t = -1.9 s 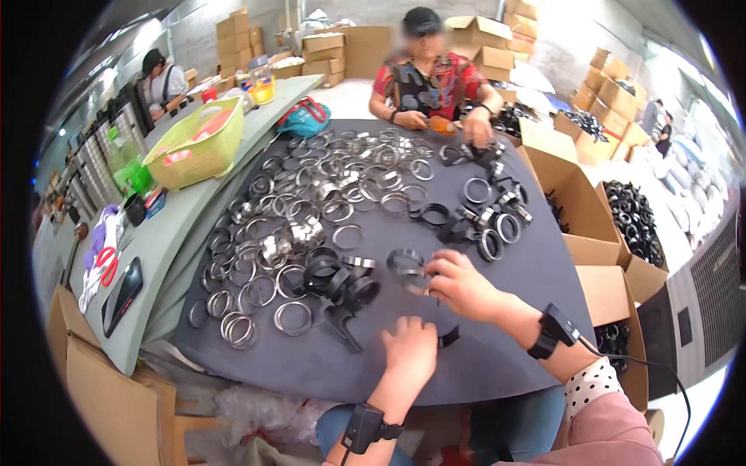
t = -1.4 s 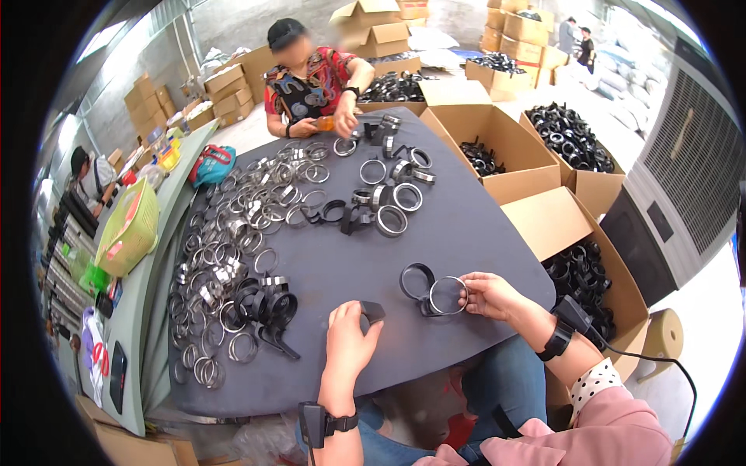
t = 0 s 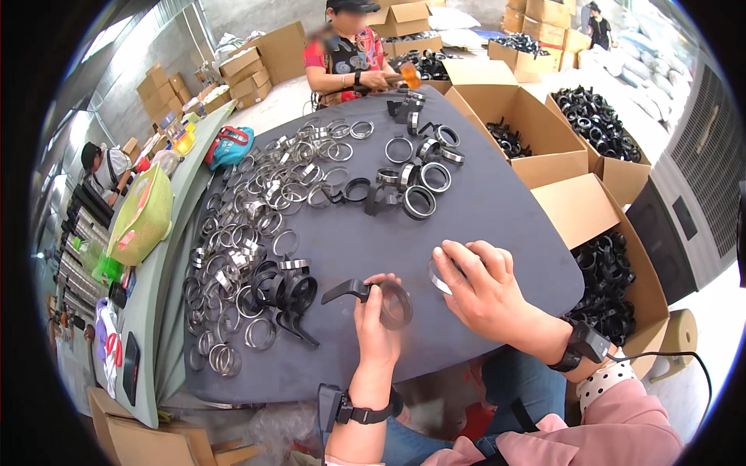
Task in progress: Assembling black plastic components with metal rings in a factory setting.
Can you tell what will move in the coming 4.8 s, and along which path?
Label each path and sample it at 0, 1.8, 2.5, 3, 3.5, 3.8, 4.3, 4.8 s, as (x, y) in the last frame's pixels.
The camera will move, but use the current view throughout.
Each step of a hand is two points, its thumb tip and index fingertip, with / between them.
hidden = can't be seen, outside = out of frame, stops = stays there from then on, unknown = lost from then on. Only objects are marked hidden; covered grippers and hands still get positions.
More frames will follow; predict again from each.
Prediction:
black plastic ring with handle: (389, 303) (400, 288) (416, 292) (495, 225) (395, 181) stops
silver metal ring: (441, 277) hidden (424, 289) (503, 228) (397, 177) stops
silver metal ring: hidden hidden hidden hidden hidden (323, 191) (348, 259) (488, 259)
silver metal ring: hidden hidden hidden hidden hidden (329, 194) (350, 263) (362, 285)
left hand: (372, 287)/(383, 277) (392, 290)/(397, 268) (408, 295)/(400, 268) (450, 299)/(420, 272) (448, 310)/(422, 278) (438, 315)/(416, 289) (366, 280)/(350, 269) (388, 295)/(370, 292)
right hand: (453, 287)/(440, 256) (426, 298)/(415, 263) (423, 297)/(416, 268) (495, 239)/(501, 206) (400, 189)/(399, 166) (330, 208)/(327, 204) (368, 271)/(365, 264) (508, 251)/(504, 252)

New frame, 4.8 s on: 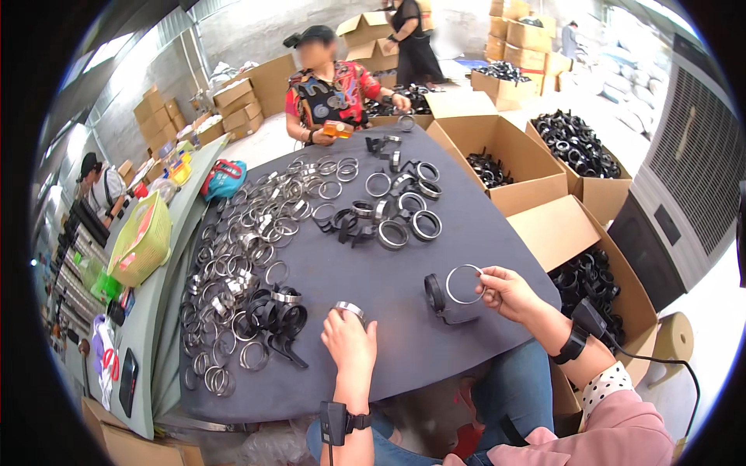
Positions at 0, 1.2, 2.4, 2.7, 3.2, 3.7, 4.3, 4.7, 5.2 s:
black plastic ring with handle: (435, 294) hidden (403, 341) (423, 325) (398, 302) (362, 299) (370, 298) (369, 297) (377, 319)
silver metal ring: (464, 284) (490, 296) (414, 327) (431, 309) (406, 298) (381, 285) (386, 294) (377, 297) (383, 317)
silver metal ring: (349, 312) (409, 270) (369, 252) stops
left hand: (371, 321)/(355, 318) (399, 301)/(395, 296) (399, 344)/(395, 328) (398, 342)/(387, 323) (409, 299)/(408, 291) (334, 287)/(356, 272) (324, 296)/(361, 274) (351, 302)/(375, 279) (359, 320)/(384, 277)
right hand: (483, 276)/(480, 277) (484, 309)/(487, 275) (415, 344)/(400, 313) (422, 324)/(412, 297) (412, 300)/(405, 283) (379, 300)/(379, 263) (383, 318)/(385, 271) (377, 316)/(381, 271) (391, 336)/(388, 296)

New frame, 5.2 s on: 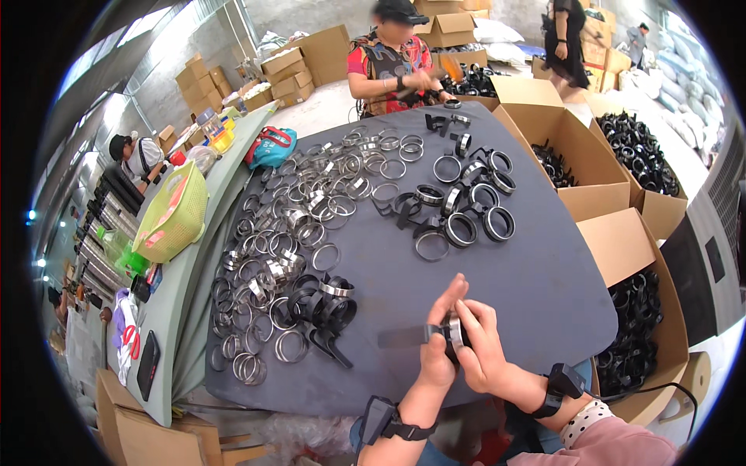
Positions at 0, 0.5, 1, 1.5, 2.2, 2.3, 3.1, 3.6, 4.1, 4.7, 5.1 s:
black plastic ring with handle: (449, 336) (451, 334) (451, 231) stops
silver metal ring: (456, 333) (459, 334) (452, 225) stops
silver metal ring: (431, 246) (431, 246) (431, 246) (400, 275) (396, 290) stops
black plastic ring with handle: hidden hidden hidden hidden (345, 298) (351, 299) (403, 280) (443, 283) (401, 282) (403, 296) (397, 299)
silver metal ring: (337, 288) (337, 288) (337, 288) (337, 288) (358, 289) (360, 294) (399, 280) (454, 284) (506, 285) (525, 298) (530, 332)
black plastic ring with handle: hidden hidden hidden hidden hidden (354, 295) (389, 277) (409, 266) stops
left hand: (432, 337)/(459, 282) (441, 325)/(436, 292) (458, 308)/(438, 292) (413, 307)/(381, 288) (353, 322)/(342, 307) (351, 321)/(342, 308) (354, 331)/(324, 304) (410, 294)/(418, 285) (373, 283)/(381, 276) (380, 294)/(383, 286) (374, 297)/(374, 290)
right hand: (456, 350)/(460, 306) (459, 348)/(455, 305) (460, 250)/(447, 230) (417, 291)/(416, 284) (369, 303)/(352, 276) (373, 312)/(351, 286) (425, 275)/(414, 255) (475, 283)/(464, 265) (532, 282)/(522, 250) (541, 321)/(539, 320) (552, 344)/(546, 325)

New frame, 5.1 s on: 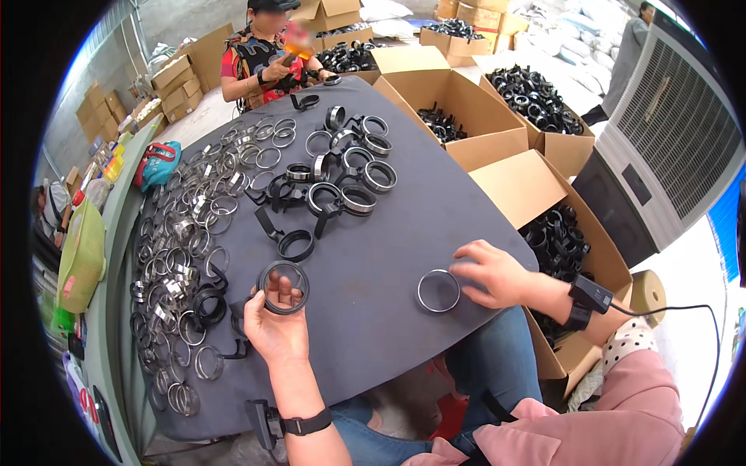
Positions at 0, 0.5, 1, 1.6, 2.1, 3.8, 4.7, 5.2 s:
black plastic ring with handle: (283, 288) (309, 299) (351, 317) (348, 324) (360, 320) (335, 326) (385, 287) (393, 271)
silver metal ring: (438, 290) (435, 289) (394, 306) (362, 328) (374, 304) (349, 317) (394, 281) hidden
left hand: (259, 291)/(258, 284) (290, 302)/(285, 274) (303, 294)/(343, 285) (319, 296)/(361, 274) (310, 293)/(366, 269) (329, 282)/(364, 254) (368, 276)/(378, 266) (392, 280)/(396, 273)
right hand: (466, 298)/(453, 279) (427, 304)/(435, 266) (404, 314)/(381, 278) (370, 348)/(347, 302) (387, 323)/(371, 272) (354, 336)/(338, 289) (400, 293)/(398, 249) (416, 266)/(407, 236)

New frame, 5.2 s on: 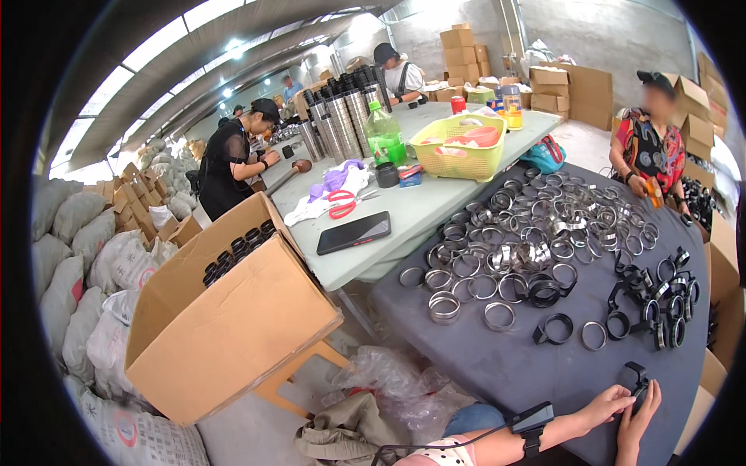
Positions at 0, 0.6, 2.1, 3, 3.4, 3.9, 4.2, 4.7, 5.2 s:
silver metal ring: (593, 336) (593, 336) (593, 336) (593, 336) (593, 336) (593, 336) (593, 336) (589, 338) (618, 355)
black plastic ring with handle: (638, 393) (637, 392) (637, 393) (648, 369) (661, 340) stops
silver metal ring: hidden hidden hidden (651, 369) (663, 340) stops
black plastic ring with handle: (618, 325) (618, 325) (618, 325) (618, 325) (617, 321) (609, 351) (598, 353) (587, 335) (589, 334)
left hand: (632, 397)/(630, 396) (631, 407)/(630, 407) (630, 409)/(630, 409) (620, 421)/(618, 424) (622, 401)/(621, 403) (598, 346)/(607, 348) (581, 328)/(597, 335) (572, 316)/(577, 318) (580, 323)/(585, 311)
right hand: (636, 405)/(654, 382) (633, 407)/(653, 382) (631, 406)/(651, 383) (634, 385)/(656, 358) (618, 345)/(623, 327) (621, 363)/(613, 361) (610, 366)/(602, 362) (581, 353)/(600, 325) (603, 378)/(633, 339)

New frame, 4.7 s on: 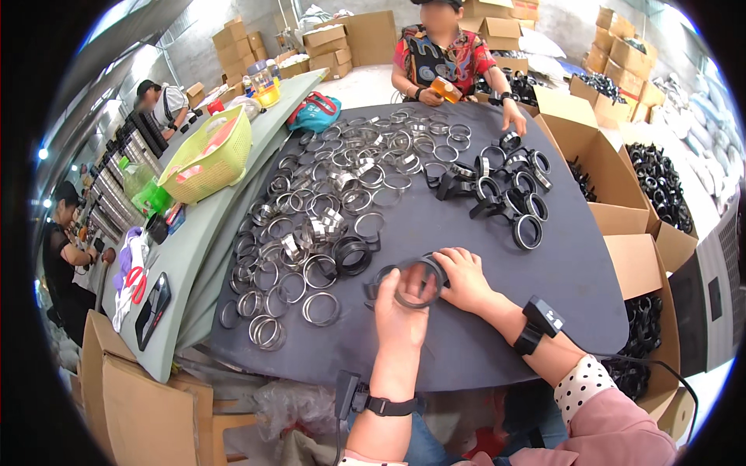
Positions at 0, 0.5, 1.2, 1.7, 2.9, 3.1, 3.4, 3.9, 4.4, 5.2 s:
silver metal ring: (436, 270) (476, 281) (504, 309) (515, 327) (491, 313) (500, 301) (472, 298) (464, 298) (472, 307) (497, 234)
black plastic ring with handle: (418, 283) (422, 278) (438, 278) (443, 281) (424, 290) (439, 291) (449, 298) (455, 299) (462, 308) (491, 235)
left hand: (389, 271)/(399, 268) (405, 273)/(406, 254) (435, 263)/(431, 249) (435, 263)/(435, 252) (377, 272)/(415, 262) (394, 268)/(432, 259) (416, 276)/(447, 265) (439, 285)/(462, 262) (452, 302)/(466, 263) (472, 306)/(448, 277)
right hand: (438, 288)/(441, 251) (474, 307)/(481, 257) (534, 326)/(510, 300) (526, 353)/(513, 351) (487, 331)/(496, 282) (490, 319)/(497, 271) (468, 326)/(475, 273) (456, 323)/(467, 274) (465, 328)/(473, 280) (496, 243)/(502, 217)

